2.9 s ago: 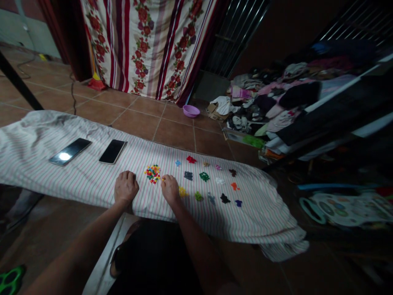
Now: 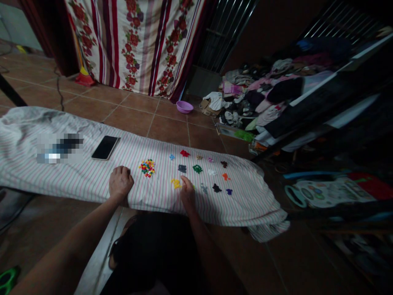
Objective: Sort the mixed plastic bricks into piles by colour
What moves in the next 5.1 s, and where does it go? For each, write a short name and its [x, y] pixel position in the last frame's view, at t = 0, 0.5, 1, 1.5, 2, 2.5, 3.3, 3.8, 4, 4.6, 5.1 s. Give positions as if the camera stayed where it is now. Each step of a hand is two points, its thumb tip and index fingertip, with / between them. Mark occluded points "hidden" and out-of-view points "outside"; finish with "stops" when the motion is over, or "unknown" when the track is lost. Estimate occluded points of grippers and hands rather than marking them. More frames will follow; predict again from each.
small yellow brick: hidden hidden hidden hidden hidden hidden [153, 175] [154, 174] [155, 175] [176, 179] hidden
right hand: [185, 185]/[180, 177] [179, 182]/[177, 175] [171, 183]/[168, 178] [172, 184]/[168, 183] [174, 179]/[168, 176] [159, 174]/[154, 172] [155, 174]/[152, 174] [156, 177]/[152, 175] [156, 178]/[153, 176] [178, 180]/[173, 180] [174, 187]/[175, 178]

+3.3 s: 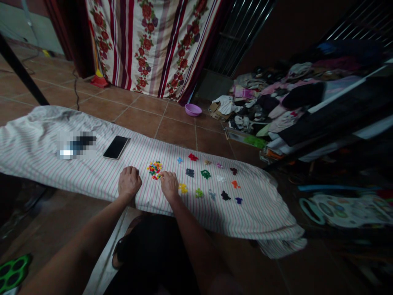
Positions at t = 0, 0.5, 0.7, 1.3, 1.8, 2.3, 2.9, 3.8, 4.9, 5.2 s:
small yellow brick: [161, 177] [161, 176] [162, 177] [183, 183] hidden hidden hidden hidden hidden hidden
right hand: [163, 176]/[159, 176] [163, 179]/[160, 177] [164, 180]/[160, 178] [185, 185]/[181, 183] [181, 191]/[183, 182] [179, 191]/[179, 184] [175, 187]/[174, 182] [172, 186]/[171, 183] [171, 178]/[166, 176] [165, 176]/[160, 173]

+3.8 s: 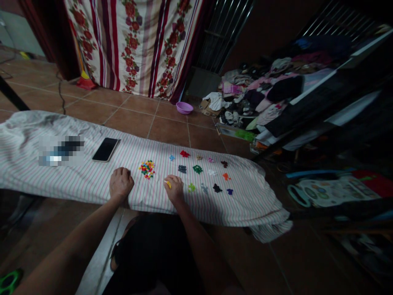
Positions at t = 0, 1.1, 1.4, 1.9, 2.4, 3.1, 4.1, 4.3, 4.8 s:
small red brick: hidden hidden [154, 172] [155, 172] [166, 167] [186, 157] [189, 155] [185, 154] hidden
right hand: [165, 183]/[163, 180] [164, 175]/[159, 174] [157, 174]/[153, 172] [155, 173]/[154, 172] [166, 168]/[164, 166] [188, 160]/[185, 157] [191, 155]/[188, 154] [187, 155]/[184, 154] [155, 168]/[150, 167]

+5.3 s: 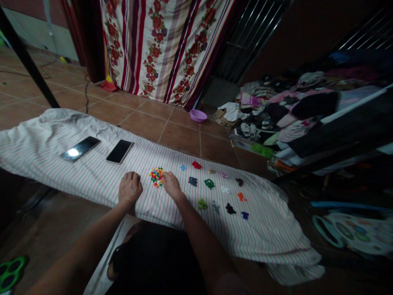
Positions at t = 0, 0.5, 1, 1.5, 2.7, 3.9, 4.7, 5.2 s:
small red brick: [163, 178] [163, 177] [170, 176] [184, 172] [200, 166] hidden hidden hidden
right hand: [164, 180]/[160, 177] [163, 180]/[161, 178] [171, 178]/[167, 176] [185, 174]/[182, 171] [202, 167]/[200, 165] [190, 168]/[187, 166] [161, 181]/[158, 179] [166, 177]/[163, 174]

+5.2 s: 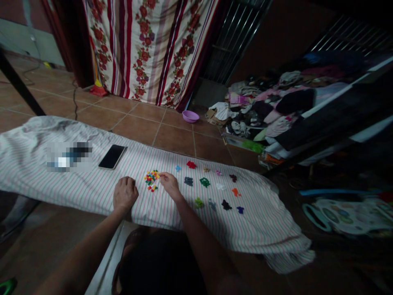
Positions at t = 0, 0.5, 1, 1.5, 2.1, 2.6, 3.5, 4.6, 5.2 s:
small red brick: [160, 175] [181, 170] [197, 166] [196, 165] [196, 165] hidden hidden hidden hidden
small red brick: hidden hidden hidden hidden hidden [149, 188] [149, 188] [157, 187] [188, 171]

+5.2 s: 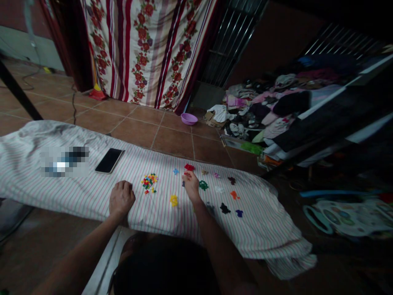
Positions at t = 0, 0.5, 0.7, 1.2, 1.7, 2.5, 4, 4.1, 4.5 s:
small red brick: [185, 174] [193, 171] [196, 170] [195, 170] hidden hidden hidden hidden hidden
small red brick: hidden hidden hidden hidden hidden [145, 180] hidden [198, 172] [196, 170]

